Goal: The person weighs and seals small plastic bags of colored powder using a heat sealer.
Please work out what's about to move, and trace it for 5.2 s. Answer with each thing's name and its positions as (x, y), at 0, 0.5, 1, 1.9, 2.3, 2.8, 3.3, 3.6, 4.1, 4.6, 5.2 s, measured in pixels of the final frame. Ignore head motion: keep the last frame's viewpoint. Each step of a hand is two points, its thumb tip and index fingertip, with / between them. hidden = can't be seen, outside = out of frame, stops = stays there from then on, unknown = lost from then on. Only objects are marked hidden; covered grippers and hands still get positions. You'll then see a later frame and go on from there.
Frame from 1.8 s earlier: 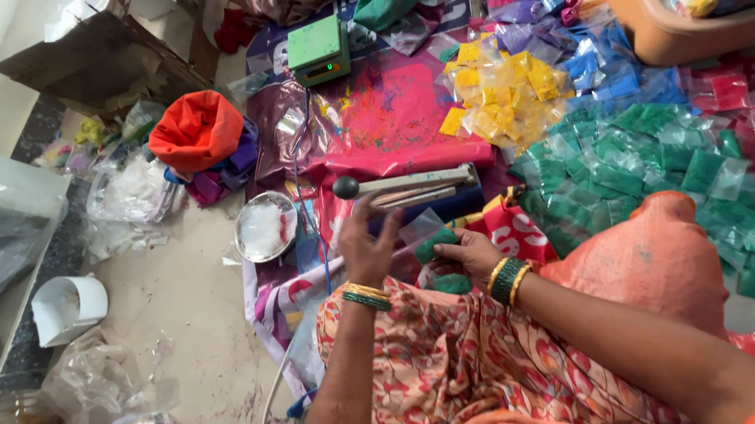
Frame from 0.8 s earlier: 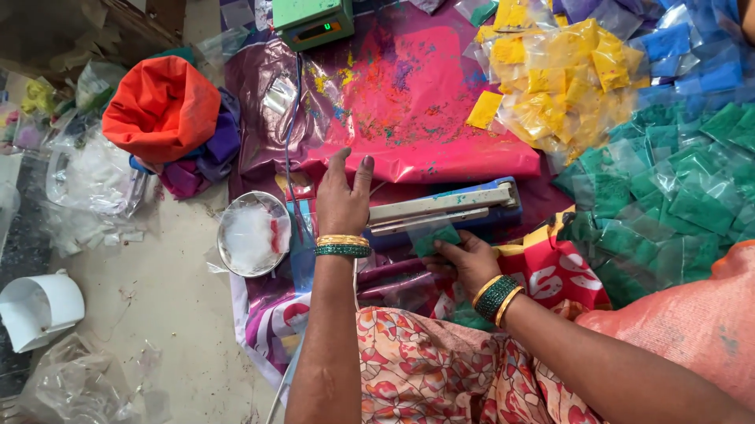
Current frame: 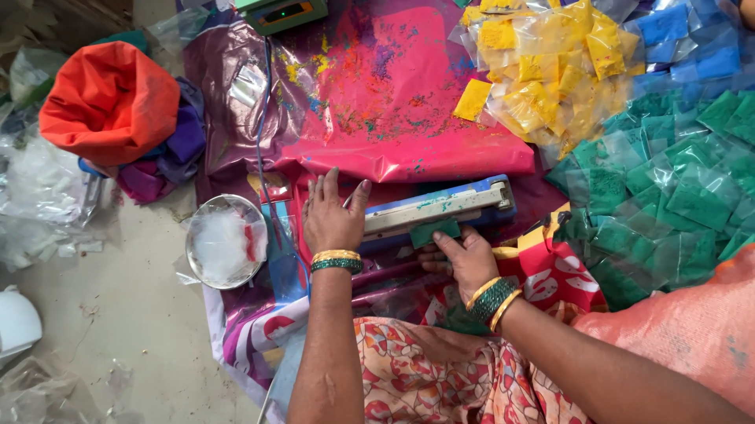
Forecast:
small bag of green powder: (435, 232) (436, 234) (434, 229) (435, 269) (449, 328) (469, 348) (465, 337) (467, 335) (504, 291) hidden hidden
blue heat sealer with black-knobbed lever: (431, 212) (434, 212) (406, 225) stops
left hand: (368, 185)/(332, 170) (370, 187)/(331, 172) (371, 251)/(337, 248) (419, 277)/(414, 271) (429, 327)/(426, 323) (443, 357)/(444, 353) (449, 343)/(451, 344) (451, 345)/(453, 343) (471, 365)/(456, 347) (498, 384)/(493, 359) (493, 379)/(491, 354)
right hand: (440, 235)/(437, 234) (456, 233)/(445, 238) (447, 225)/(442, 230) (438, 267)/(436, 264) (466, 303)/(460, 305) (479, 347)/(467, 334) (479, 336)/(472, 327) (478, 329)/(475, 321) (533, 290)/(534, 281) outside outside

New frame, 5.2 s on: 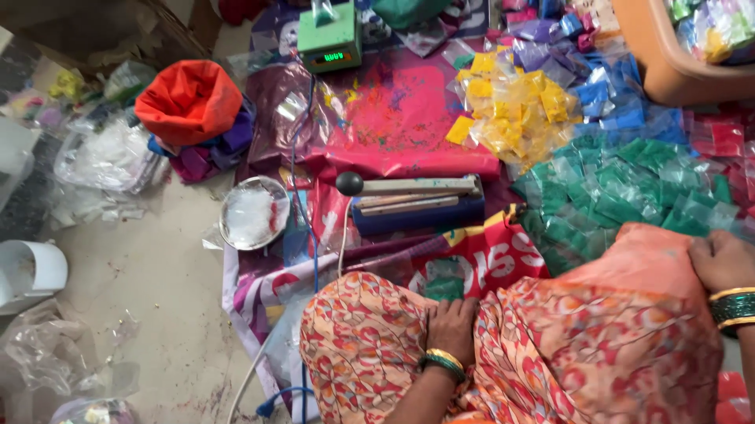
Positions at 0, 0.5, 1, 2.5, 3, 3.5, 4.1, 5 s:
small bag of green powder: (462, 59) (462, 59) (462, 59) (462, 59) (481, 30) (455, 114) (476, 317) (450, 285)
right hand: (691, 241)/(707, 258) (713, 302)/(703, 307) unknown

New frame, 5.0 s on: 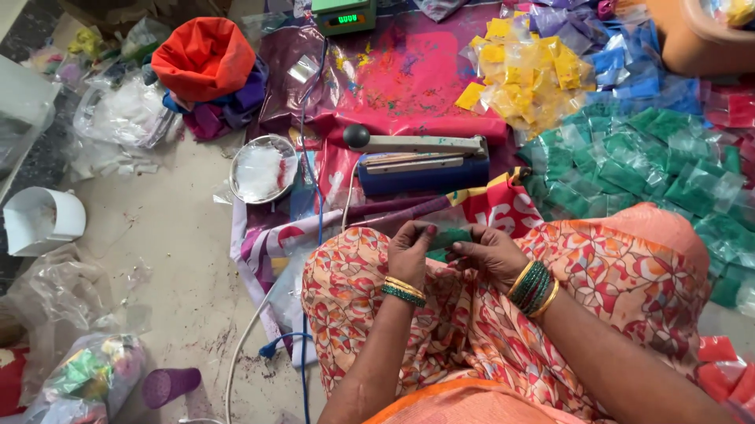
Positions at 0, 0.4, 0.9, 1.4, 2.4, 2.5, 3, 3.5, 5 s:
small bag of green powder: (447, 236) (434, 193) (424, 160) (427, 150) (437, 154) (438, 154) (444, 167) (440, 163) (466, 291)
left hand: (433, 229)/(433, 229) (389, 189)/(378, 182) (388, 114)/(357, 98) (389, 135)/(362, 123) (389, 131)/(362, 120) (378, 119)/(348, 104) (408, 199)/(401, 204) (415, 200)/(412, 200) (454, 256)/(455, 258)
right hand: (458, 247)/(450, 239) (444, 212)/(438, 212) (434, 196)/(431, 194) (438, 190)/(434, 189) (434, 204)/(432, 197) (434, 202)/(433, 195) (442, 194)/(439, 197) (440, 192)/(435, 190) (494, 258)/(487, 249)

